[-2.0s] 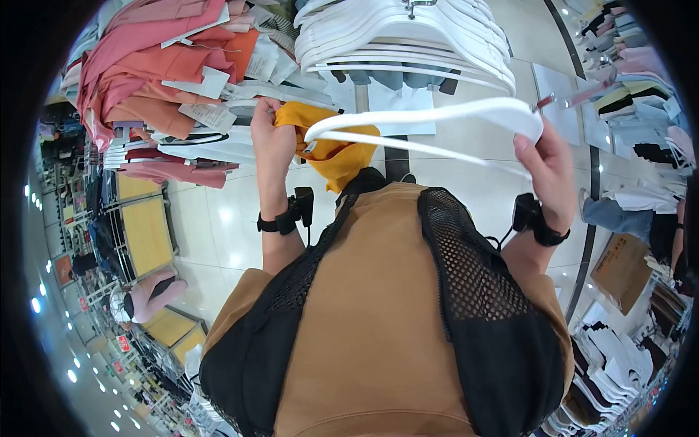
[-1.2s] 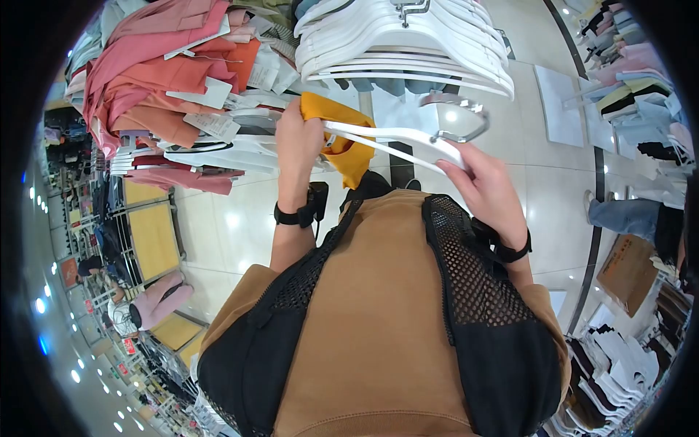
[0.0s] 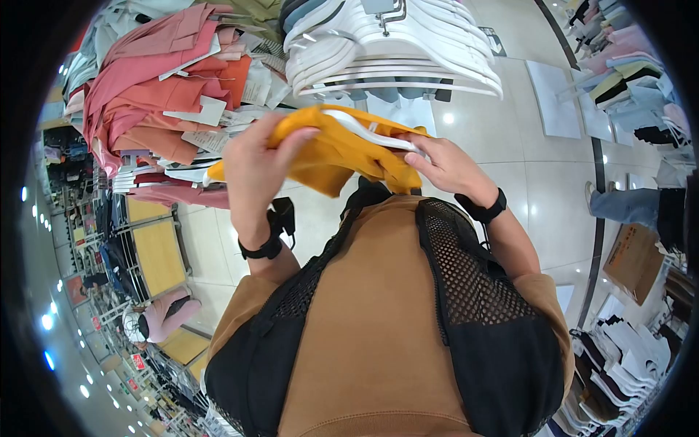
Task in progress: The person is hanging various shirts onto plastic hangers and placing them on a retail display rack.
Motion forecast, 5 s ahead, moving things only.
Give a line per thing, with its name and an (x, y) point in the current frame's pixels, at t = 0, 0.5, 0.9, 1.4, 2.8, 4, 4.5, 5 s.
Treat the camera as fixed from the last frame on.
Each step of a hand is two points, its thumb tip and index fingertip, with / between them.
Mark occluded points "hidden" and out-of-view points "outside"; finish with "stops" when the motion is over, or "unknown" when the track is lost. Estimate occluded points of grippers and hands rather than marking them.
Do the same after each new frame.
mustard yellow T-shirt: (333, 153) (310, 165) (311, 165) (343, 149) (383, 158) (400, 166) (392, 154) (406, 142)
white plastic hanger: (333, 116) (251, 125) (254, 127) (320, 122) (379, 121) (398, 127) (404, 129) (453, 93)
left hand: (330, 135)/(307, 123) (231, 132)/(230, 132) (225, 138)/(231, 134) (286, 130)/(279, 133) (335, 137)/(317, 133) (348, 136)/(327, 128) (330, 133)/(320, 133) (323, 132)/(321, 124)
right hand: (402, 153)/(398, 145) (412, 169)/(405, 130) (417, 174)/(426, 158) (413, 156)/(430, 153) (407, 135)/(415, 119) (424, 137)/(430, 131) (401, 133)/(407, 124) (462, 97)/(465, 88)

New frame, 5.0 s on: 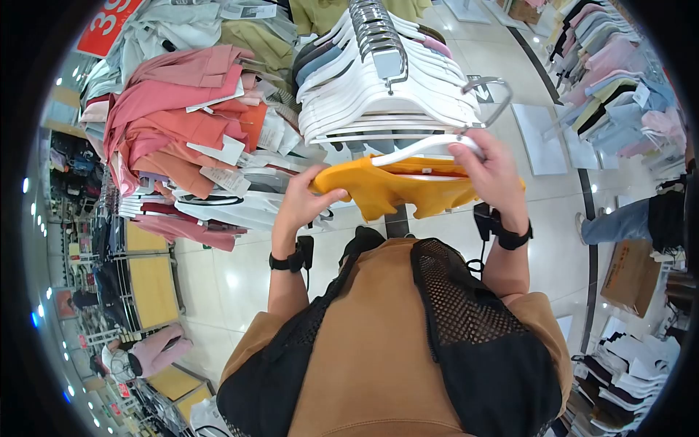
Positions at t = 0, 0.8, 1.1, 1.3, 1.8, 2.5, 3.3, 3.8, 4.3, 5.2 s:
mustard yellow T-shirt: (404, 191) (404, 196) (406, 185) (406, 176) (398, 168) (366, 171) stops
white plastic hanger: (448, 143) (428, 136) (411, 118) (402, 112) (390, 117) stops
dusty pink T-shirt: (194, 67) (194, 67) (194, 67) (194, 67) (194, 67) (194, 67) (164, 44) (136, 75) (124, 85) (203, 17)
left hand: (333, 180)/(331, 172) (349, 120)/(344, 104) (367, 109)/(359, 100) (368, 102)/(361, 97) (372, 102)/(366, 99) (275, 198)/(275, 195) (201, 234)/(204, 233) (159, 216)/(162, 217) (123, 208)/(125, 205) (121, 161)/(115, 139)
right hand: (456, 146)/(458, 138) (433, 137)/(436, 128) (413, 118)/(418, 107) (403, 115)/(409, 104) (392, 119)/(395, 105) (338, 176)/(332, 161) (138, 68)/(147, 54) (107, 114)/(98, 89) (104, 107)/(104, 89) unknown

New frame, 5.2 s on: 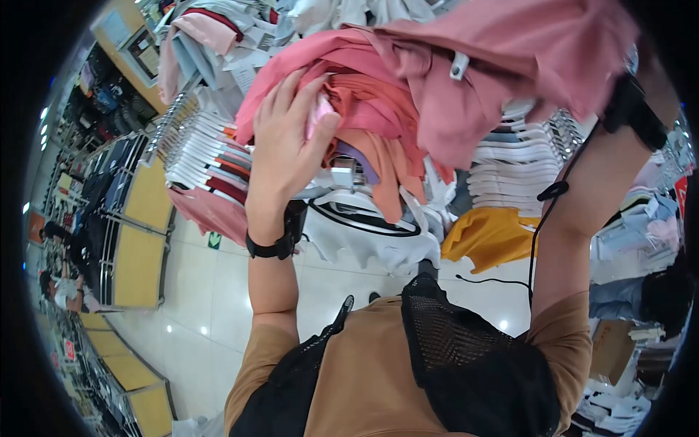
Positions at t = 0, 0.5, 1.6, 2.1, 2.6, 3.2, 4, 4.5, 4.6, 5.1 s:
dusty pink T-shirt: (513, 66) (581, 250) (515, 269) (539, 264) (509, 274) (511, 282) (511, 282) (499, 281) (497, 279) (494, 275)
white plastic hanger: hidden hidden hidden hidden hidden (564, 209) (578, 204) (613, 235) (621, 251) (564, 270)
left hand: (340, 115)/(321, 75) (466, 277)/(478, 212) (545, 254)/(543, 250) (496, 252)/(506, 230) (527, 247)/(525, 234) (529, 248)/(529, 232) (525, 254)/(525, 247) (505, 250)/(506, 245) (499, 245)/(500, 240) (497, 239)/(495, 244)

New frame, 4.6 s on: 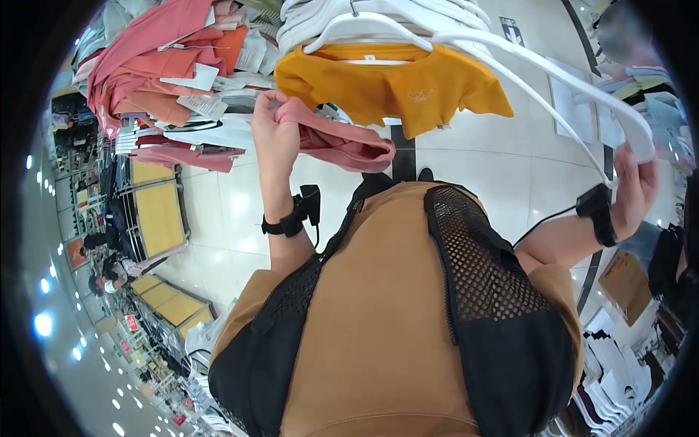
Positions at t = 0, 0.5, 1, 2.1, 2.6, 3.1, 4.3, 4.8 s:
dusty pink T-shirt: (341, 142) (345, 137) (346, 134) (347, 146) (318, 155) (324, 152) (370, 148) (380, 151)
white plastic hanger: (617, 109) (447, 119) (385, 134) (338, 113) (258, 114) (287, 121) (376, 108) (400, 111)
left hand: (292, 100)/(287, 95) (297, 93)/(296, 100) (324, 103)/(316, 87) (334, 131)/(310, 112) (221, 117)/(220, 118) (250, 131)/(247, 137) (330, 135)/(302, 130) (344, 133)/(318, 130)
right hand: (626, 149)/(630, 130) (481, 144)/(475, 116) (394, 150)/(379, 124) (400, 142)/(389, 141) (422, 143)/(418, 110) (414, 146)/(410, 133) (401, 136)/(409, 115) (404, 125)/(415, 109)

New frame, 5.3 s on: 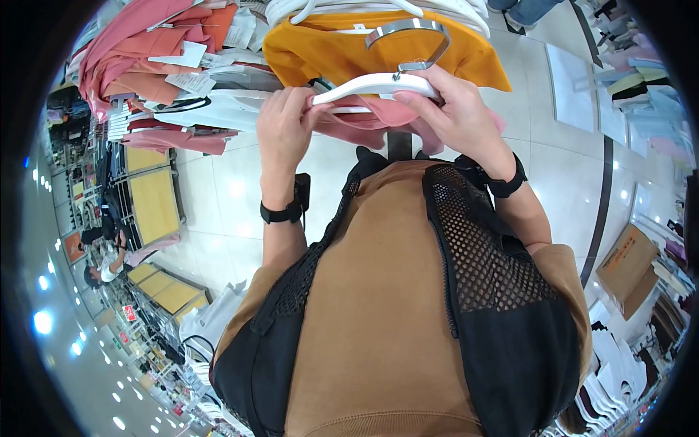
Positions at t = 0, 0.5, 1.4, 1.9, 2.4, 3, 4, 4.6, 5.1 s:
white plastic hanger: (347, 3) (347, 3) (347, 3) (347, 3) (347, 3) outside outside outside outside
dusty pink T-shirt: (371, 122) (372, 121) (382, 115) (371, 107) (359, 80) (336, 42) (319, 37) (287, 11) (287, 11)
white plastic hanger: (388, 84) (371, 64) (398, 67) (394, 85) (381, 50) (371, 9) outside outside outside
left hand: (332, 105)/(315, 89) (320, 93)/(297, 93) (265, 91)/(265, 96) (352, 86)/(336, 87) (312, 20)/outside outside (301, 11)/(310, 1) (250, 61)/(254, 50) (207, 109)/(211, 102)
right hand: (400, 94)/(404, 78) (427, 84)/(429, 80) (458, 81)/(460, 77) (393, 90)/(391, 61) (390, 49)/(385, 39) (382, 13)/(395, 3) outside (297, 37)/(290, 27) unknown

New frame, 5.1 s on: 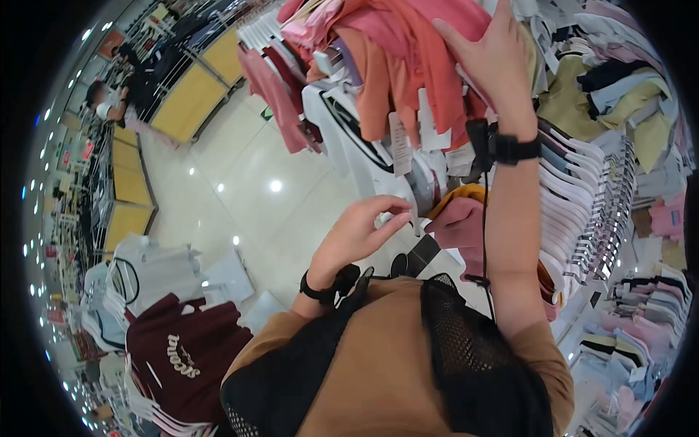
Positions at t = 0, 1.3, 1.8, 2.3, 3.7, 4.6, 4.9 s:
bright coral pink T-shirt: (453, 16) (377, 112) (454, 256) (475, 227) (464, 261) (478, 255) (485, 267)
left hand: (404, 213)/(406, 204) (393, 189)/(466, 169) (416, 282)/(437, 254) (445, 207)/(449, 196) (454, 250)/(452, 236) (438, 207)/(439, 199) (467, 254)/(471, 226)
right hand: (456, 17)/outside (443, 273)/(471, 203) (484, 278)/(497, 244) (516, 240)/(506, 219) (494, 259)/(497, 268) (529, 268)/(526, 281) (516, 275)/(506, 277)

